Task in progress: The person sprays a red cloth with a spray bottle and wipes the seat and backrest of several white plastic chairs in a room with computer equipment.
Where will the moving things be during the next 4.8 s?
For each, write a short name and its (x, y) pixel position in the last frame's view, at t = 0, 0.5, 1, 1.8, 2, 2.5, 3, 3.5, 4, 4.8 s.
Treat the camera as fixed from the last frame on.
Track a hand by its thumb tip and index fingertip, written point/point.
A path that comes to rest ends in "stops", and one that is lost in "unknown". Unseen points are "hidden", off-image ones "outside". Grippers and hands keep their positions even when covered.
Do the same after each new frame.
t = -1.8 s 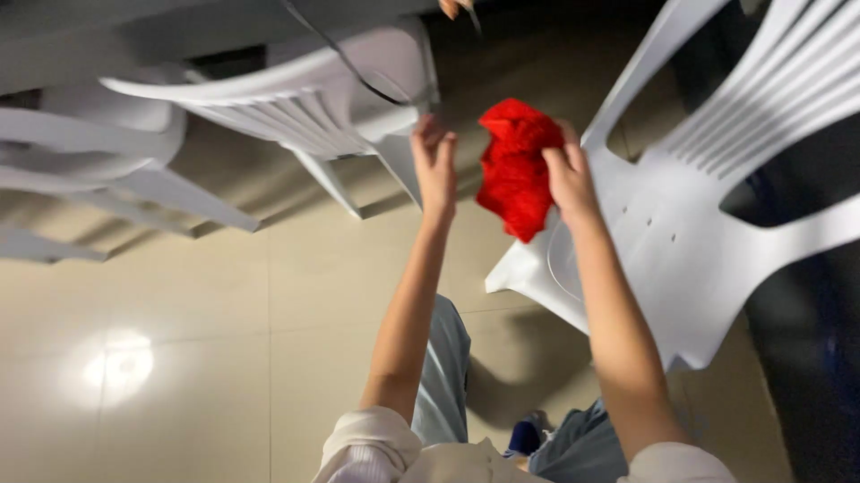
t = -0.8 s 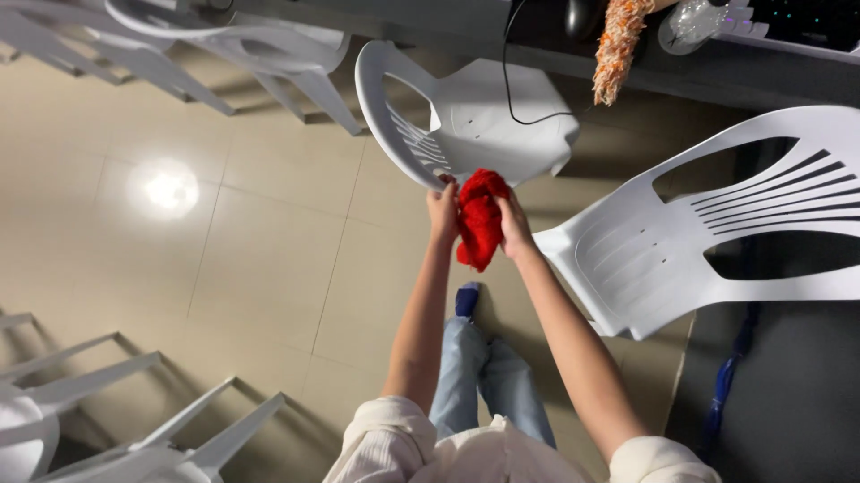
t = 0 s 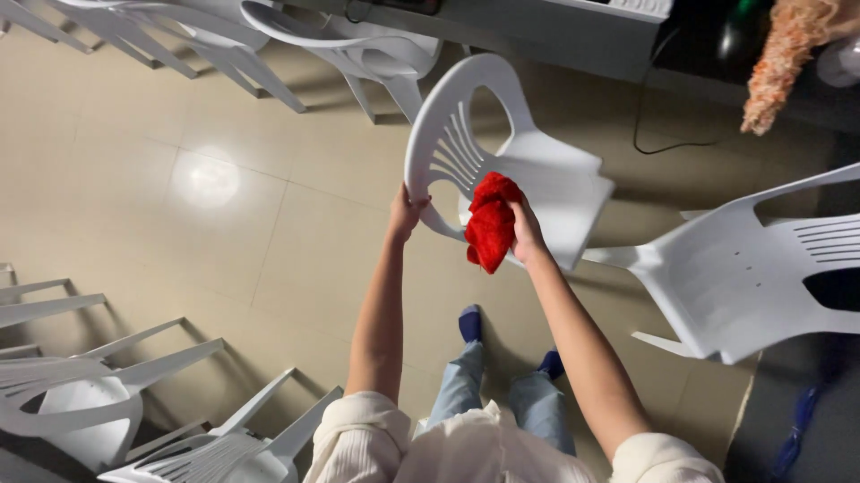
red cloth: (492, 221) (473, 182) (533, 166) (581, 105) (553, 105) (582, 112) (566, 125) (516, 125) (500, 139) (483, 157)
white plastic chair: (504, 172) (500, 197) (531, 216) (537, 191) (536, 191) (536, 204) (526, 223) (530, 238) (535, 244) (539, 240)
left hand: (424, 198)/(414, 178) (428, 175)/(429, 144) (476, 153)/(493, 125) (529, 98)/(518, 70) (524, 95)/(513, 73) (531, 108)/(525, 87) (474, 156)/(476, 128) (466, 170)/(462, 137) (452, 184)/(460, 141) (449, 217)/(458, 181)
right hand: (511, 199)/(505, 187) (490, 166)/(488, 149) (546, 167)/(561, 147) (540, 109)/(571, 95) (519, 128)/(536, 103) (530, 115)/(566, 96) (548, 127)/(566, 106) (512, 122)/(516, 104) (501, 138)/(498, 124) (472, 164)/(474, 150)

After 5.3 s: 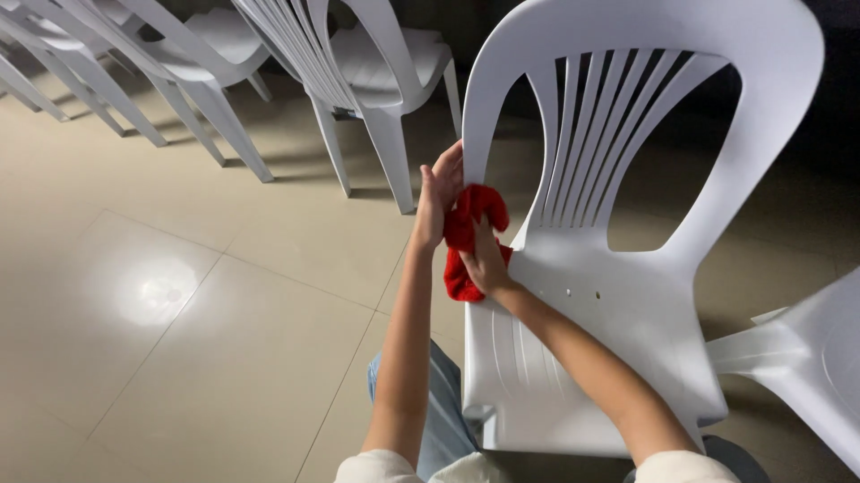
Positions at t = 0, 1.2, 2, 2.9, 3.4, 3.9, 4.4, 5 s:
red cloth: (474, 239) (599, 94) (674, 57) (636, 89) (568, 178) (556, 194) (565, 191) (766, 121)
white plastic chair: (589, 248) (598, 247) (586, 234) (569, 245) (571, 251) (567, 253) (554, 250) hidden
left hand: (420, 166)/(464, 140) (598, 32)/(584, 3) (599, 33)/outside (513, 191)/(525, 172) (501, 192)/(514, 177) (495, 194)/(510, 181) (556, 220)/(544, 188) unknown
right hand: (457, 244)/(461, 209) (541, 81)/(569, 36) (646, 68)/(662, 42) (601, 99)/(615, 80) (560, 189)/(558, 180) (537, 202)/(537, 186) (568, 211)/(569, 214) (718, 138)/(742, 101)

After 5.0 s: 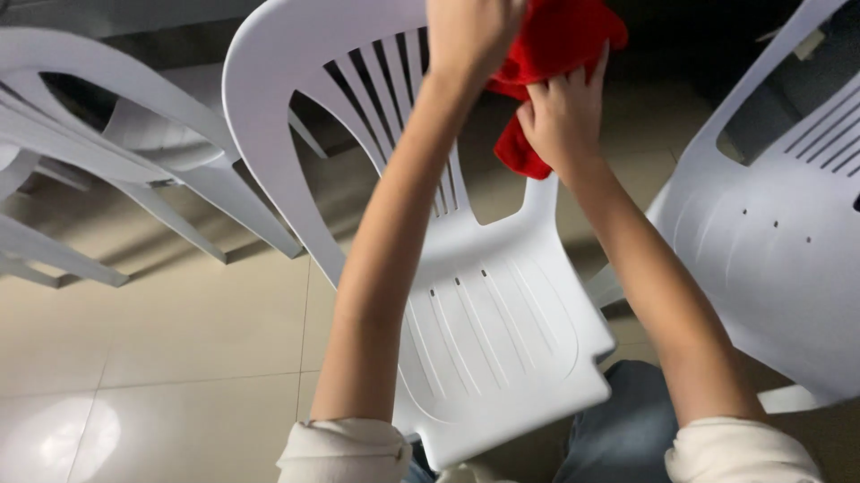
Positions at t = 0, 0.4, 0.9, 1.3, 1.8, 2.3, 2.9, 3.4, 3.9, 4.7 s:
red cloth: (558, 67) (515, 90) (535, 208) (496, 284) (449, 320) (459, 220) (452, 282) (405, 337) (513, 220) (530, 219)
white plastic chair: hidden hidden (466, 251) (464, 249) (461, 255) (457, 238) (451, 244) (445, 256) (461, 252) (466, 244)
right hand: (527, 94)/(530, 54) (508, 53)/(518, 42) (534, 217)/(531, 210) (491, 291)/(488, 275) (445, 331)/(433, 307) (449, 235)/(443, 211) (449, 299)/(435, 280) (405, 363)/(392, 342) (493, 242)/(494, 219) (526, 237)/(519, 221)

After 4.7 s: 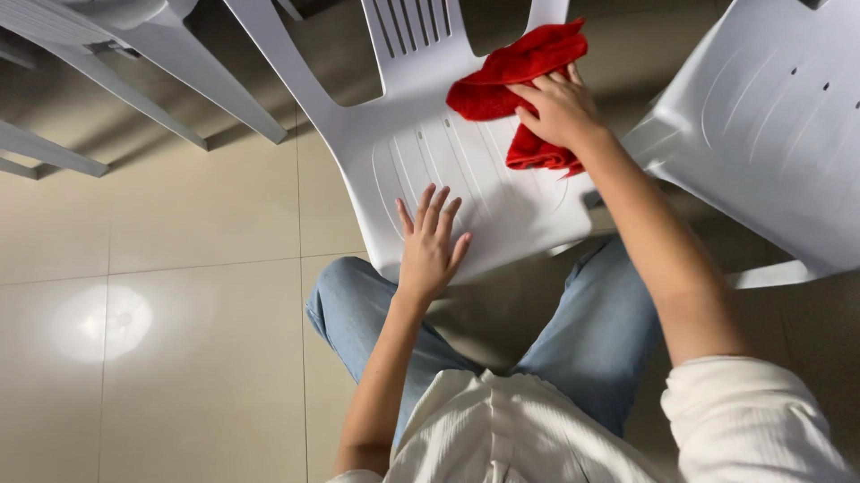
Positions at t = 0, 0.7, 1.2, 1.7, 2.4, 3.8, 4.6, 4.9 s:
red cloth: (527, 94) (392, 229) (464, 89) (387, 191) (353, 171) outside outside outside
white plastic chair: (443, 121) (445, 121) (446, 128) (434, 95) (411, 50) stops
white plastic chair: (148, 40) (148, 40) (148, 40) (148, 40) (148, 40) (183, 71) (171, 136) (167, 163)
left hand: (468, 234)/(456, 200) (385, 235)/(380, 209) (404, 216)/(371, 188) (406, 202)/(363, 171) (359, 144)/(332, 106) outside outside outside
right hand: (520, 117)/(514, 97) (398, 251)/(388, 233) (452, 105)/(448, 79) (401, 221)/(383, 210) (373, 142)/(359, 146) outside outside outside

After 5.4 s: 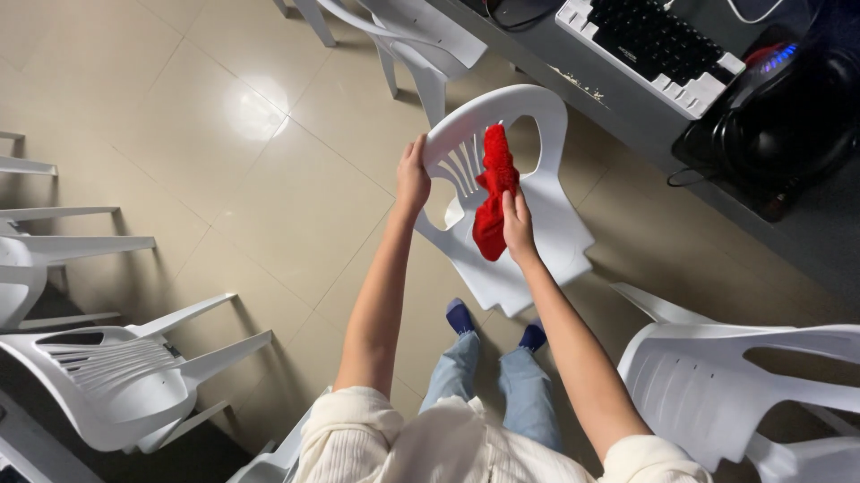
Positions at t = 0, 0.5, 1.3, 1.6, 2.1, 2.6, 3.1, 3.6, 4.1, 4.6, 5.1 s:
red cloth: (494, 192) (436, 155) (484, 126) (416, 160) (440, 140) (396, 224) (413, 230) (413, 224) (485, 165) (495, 131) (503, 126)
white plastic chair: (508, 201) (480, 220) (482, 248) (485, 248) (490, 267) (490, 244) (483, 237) (475, 247) (479, 244) (489, 233) (490, 235)
left hand: (418, 163)/(426, 133) (397, 190)/(400, 174) (412, 225)/(393, 184) (388, 229)/(377, 181) (401, 255)/(382, 211) (398, 254)/(393, 221) (372, 238)/(381, 203) (410, 264)/(392, 238) (428, 204)/(412, 183) (416, 186)/(420, 157) (411, 194)/(421, 156)
right hand: (507, 191)/(501, 173) (444, 169)/(434, 153) (476, 139)/(478, 119) (417, 174)/(414, 157) (431, 155)/(429, 141) (411, 240)/(400, 227) (412, 237)/(404, 222) (409, 233)/(402, 215) (464, 177)/(461, 169) (481, 121)/(488, 109) (473, 135)/(478, 124)

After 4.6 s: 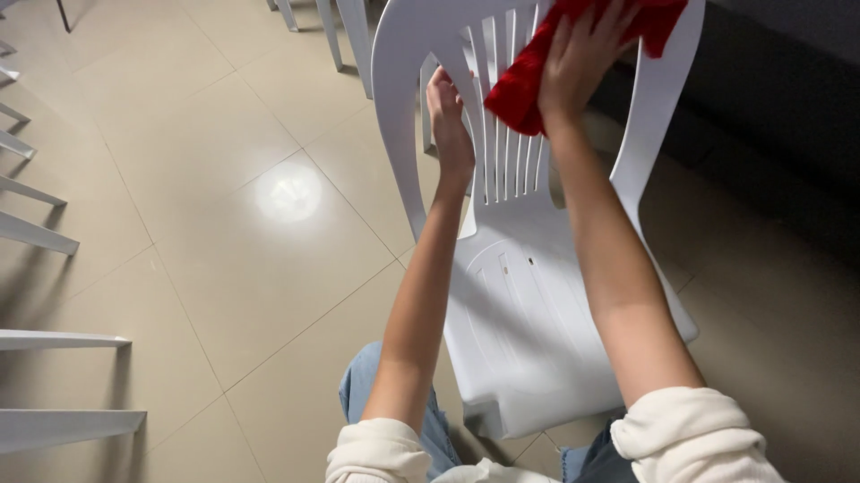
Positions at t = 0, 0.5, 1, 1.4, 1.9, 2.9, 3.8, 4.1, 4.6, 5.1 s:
red cloth: (571, 56) (582, 55) (525, 137) (508, 175) (564, 201) (627, 54) (634, 159) (651, 132) (606, 248) (590, 253)
white plastic chair: (537, 221) (540, 221) (539, 221) (532, 221) (538, 221) hidden hidden (549, 215) (543, 240) (551, 260)
left hand: (437, 88)/(452, 63) (425, 90)/(453, 61) (446, 105)/(451, 76) (455, 123)/(454, 91) (547, 219)/(517, 184) unknown
right hand: (552, 36)/(568, 7) (535, 66)/(544, 54) (498, 153)/(515, 111) (480, 195)/(486, 171) (535, 212)/(552, 194) (628, 19)/outside (626, 174)/(629, 151) (634, 165)/(632, 146) (566, 254)/(566, 241) (552, 262)/(561, 235)

